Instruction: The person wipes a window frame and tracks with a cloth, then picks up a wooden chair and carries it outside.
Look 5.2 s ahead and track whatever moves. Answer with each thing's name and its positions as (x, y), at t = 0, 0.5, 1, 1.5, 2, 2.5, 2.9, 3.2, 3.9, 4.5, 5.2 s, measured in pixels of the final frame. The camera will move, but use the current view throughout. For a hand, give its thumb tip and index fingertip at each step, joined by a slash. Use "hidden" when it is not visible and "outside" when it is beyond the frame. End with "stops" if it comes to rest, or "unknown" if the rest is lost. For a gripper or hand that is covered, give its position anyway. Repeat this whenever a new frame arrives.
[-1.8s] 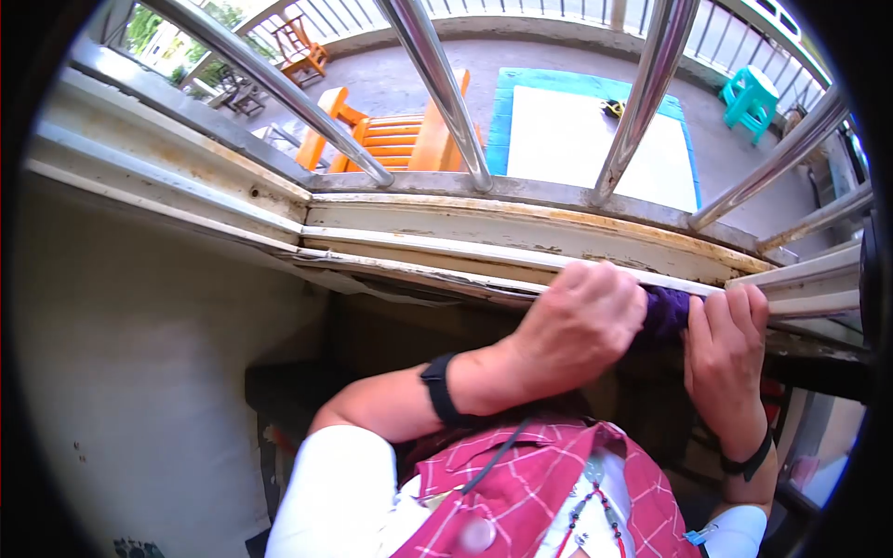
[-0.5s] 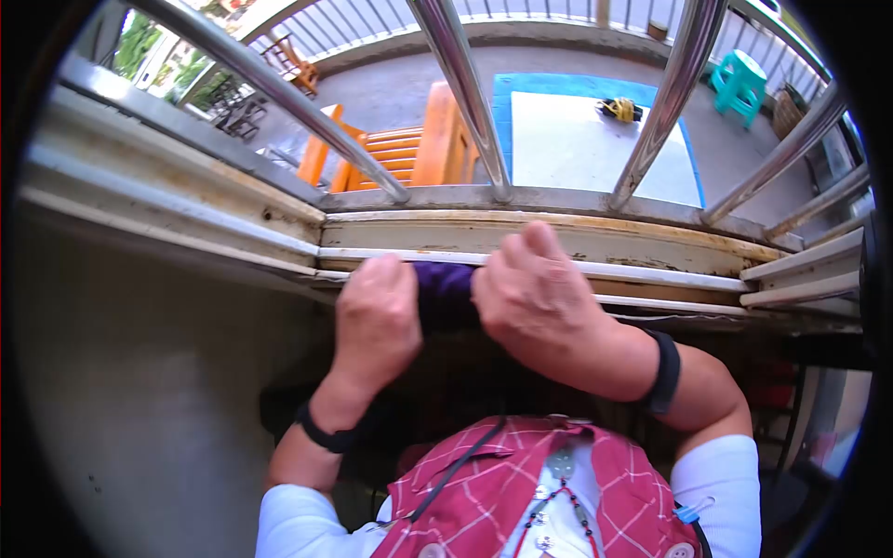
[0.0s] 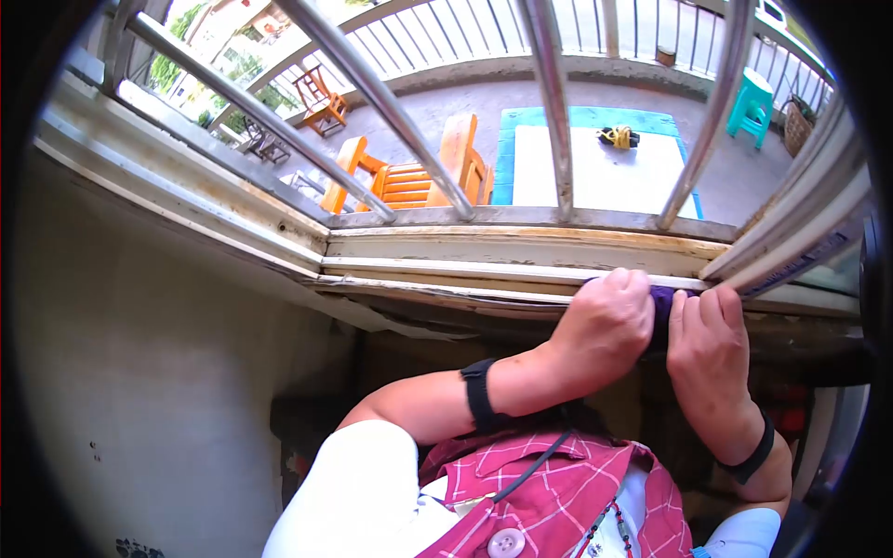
purple cloth: (666, 310) (691, 380) (689, 452) (680, 474) (665, 486) (626, 415) (544, 403) (502, 374) (492, 281) (483, 284) (444, 279)
left hand: (636, 324)/(632, 318) (625, 388)/(650, 369) (597, 459)/(613, 467) (619, 442)/(639, 422) (640, 425)/(647, 425) (635, 333)/(634, 356) (555, 384)/(552, 391) (447, 363)/(441, 350) (445, 256)/(436, 228) (597, 338)/(589, 257) (392, 251)/(387, 253)
right hand: (681, 321)/(685, 316) (755, 392)/(764, 373) (755, 464)/(767, 440) (761, 482)/(773, 463) (753, 526)/(755, 526) (735, 511)/(730, 522) (567, 395)/(580, 356) (564, 394)/(567, 364) (553, 258)/(544, 226) (626, 281)/(609, 255) (604, 259)/(594, 246)

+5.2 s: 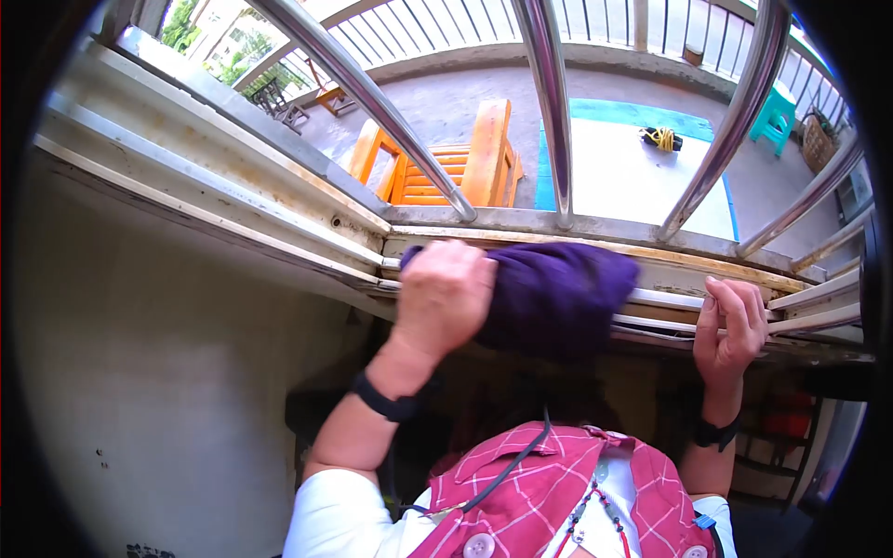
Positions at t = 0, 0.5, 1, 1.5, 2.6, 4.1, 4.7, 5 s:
purple cloth: (547, 296) (467, 282) (667, 308) (463, 273) (726, 349) (777, 355) (758, 445) (789, 425)
left hand: (487, 260)/(476, 261) (429, 238)/(408, 251) (654, 280)/(636, 286) (420, 238)/(405, 246) (694, 336)/(713, 319) (767, 346)/(781, 340) (739, 438)/(764, 438) (740, 393)/(779, 361)
right hand: (714, 293)/(712, 282) (715, 315)/(720, 306) (713, 319)/(715, 301) (713, 317)/(715, 306) (707, 396)/(709, 390) (635, 428)/(637, 425) (702, 449)/(744, 419) unknown

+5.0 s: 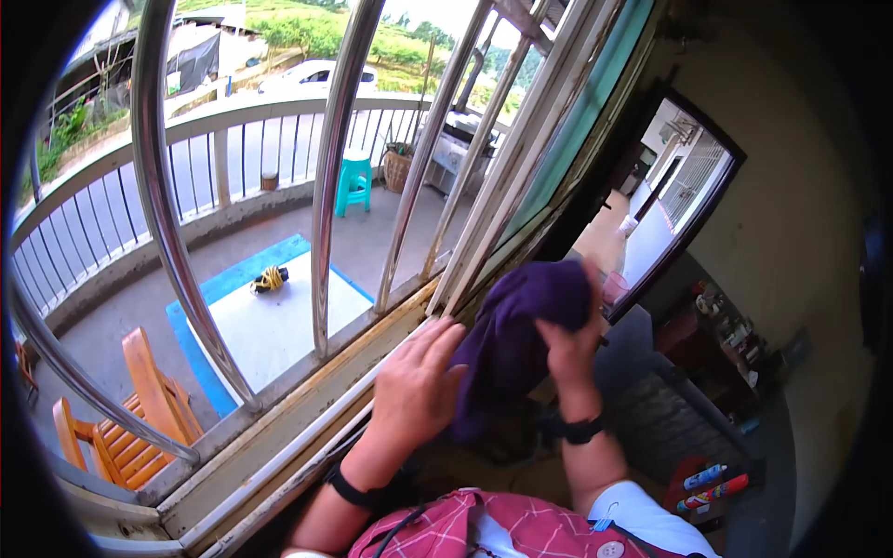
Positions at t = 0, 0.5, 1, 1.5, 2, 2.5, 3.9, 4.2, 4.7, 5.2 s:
purple cloth: (509, 335) (471, 203) (518, 271) (491, 304) (425, 348) (445, 365) (487, 261) (472, 264) (477, 271) (480, 279)
left hand: (459, 367)/(458, 328) (414, 364)/(407, 361) (413, 366)/(405, 361) (410, 370)/(402, 367) (408, 370)/(400, 373) (405, 351)/(399, 355) (507, 157)/(506, 152) (490, 162)/(478, 152) (503, 182)/(500, 168) (503, 171)/(504, 153)
right hand: (534, 312)/(592, 254) (481, 215)/(463, 181) (547, 182)/(534, 160) (510, 236)/(507, 217) (445, 357)/(444, 340) (451, 371)/(451, 351) (485, 303)/(488, 271) (468, 305)/(468, 275) (470, 301)/(470, 271) (467, 296)/(466, 270)

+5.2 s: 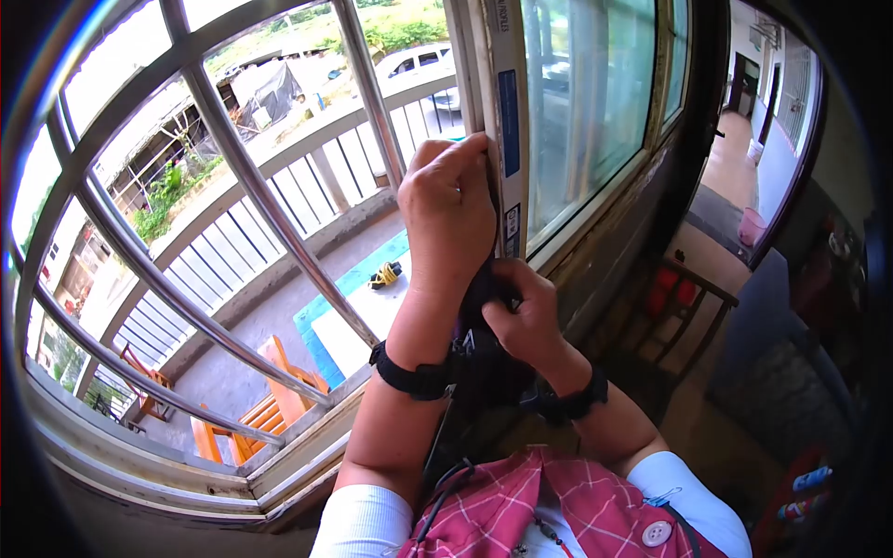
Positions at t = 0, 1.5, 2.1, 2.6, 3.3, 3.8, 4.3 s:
purple cloth: (484, 286) (486, 379) (487, 376) (487, 371) (479, 393) (472, 416) (483, 413)
left hand: (469, 157)/(469, 133) (472, 321)/(493, 289) (473, 323)/(494, 304) (476, 322)/(493, 307) (455, 374)/(457, 328) (440, 398)/(439, 357) (454, 400)/(457, 374)
right hand: (490, 299)/(487, 269) (503, 354)/(497, 342) (504, 350)/(498, 342) (503, 351)/(498, 341) (519, 404)/(506, 392) (522, 435)/(507, 425) (507, 429)/(501, 408)

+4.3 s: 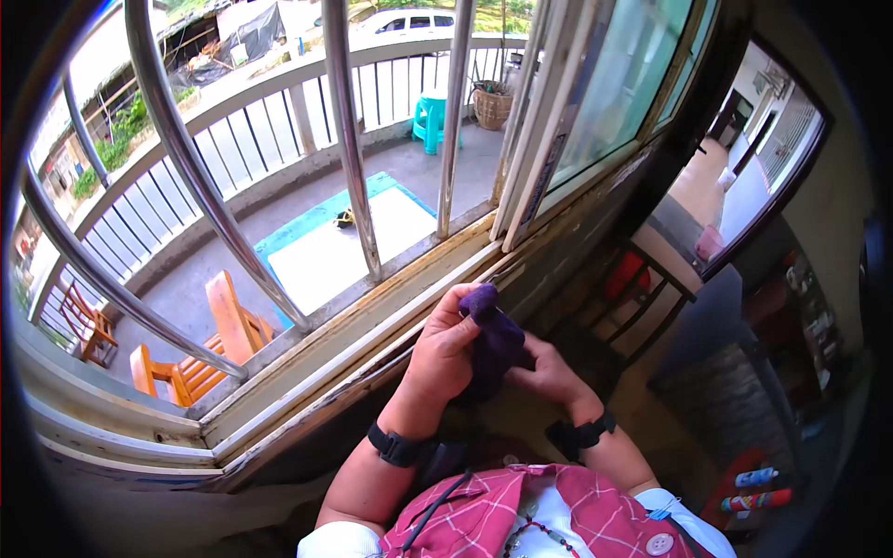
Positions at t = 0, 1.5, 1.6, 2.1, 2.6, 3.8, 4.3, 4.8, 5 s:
purple cloth: (491, 342) (504, 309) (499, 312) (495, 326) (495, 282) (563, 400) (595, 398) (626, 395) (646, 402)
sliding window sash: (530, 119) (530, 119) (530, 119) (530, 119) (530, 119) (556, 80) (580, 89) stops
left hand: (476, 318)/(480, 290) (448, 360)/(474, 340) (449, 361)/(472, 342) (479, 349)/(489, 335) (553, 317)/(561, 291) (461, 101)/(435, 75) unknown
right hand: (504, 366)/(498, 344) (494, 236)/(504, 217) (488, 253)/(497, 232) (520, 340)/(520, 322) (500, 377)/(493, 360) (632, 375)/(636, 373) unknown

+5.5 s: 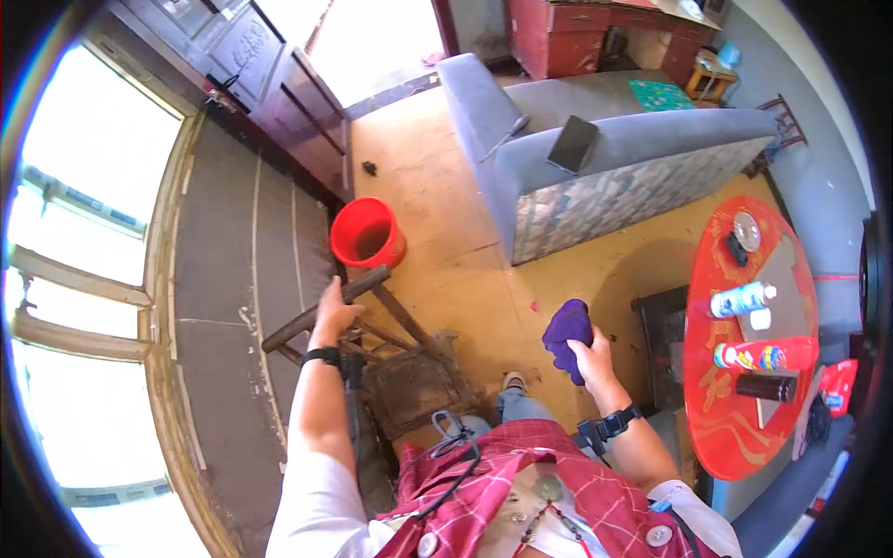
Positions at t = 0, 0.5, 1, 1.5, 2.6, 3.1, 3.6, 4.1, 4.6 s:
purple cloth: (568, 336) (453, 261) (353, 238) (353, 238) hidden hidden hidden hidden hidden
dark wooden chair: (398, 370) (389, 378) (403, 398) (394, 383) (276, 57) (313, 15) outside (335, 6) (338, 8)
left hand: (361, 308)/(335, 277) (360, 329)/(346, 313) (367, 405)/(352, 386) (336, 389)/(326, 384) (211, 45)/(199, 45) outside outside outside outside
right hand: (566, 341)/(569, 328) (417, 248)/(409, 233) (338, 274)/(346, 262) (363, 335)/(373, 323) outside outside outside outside outside

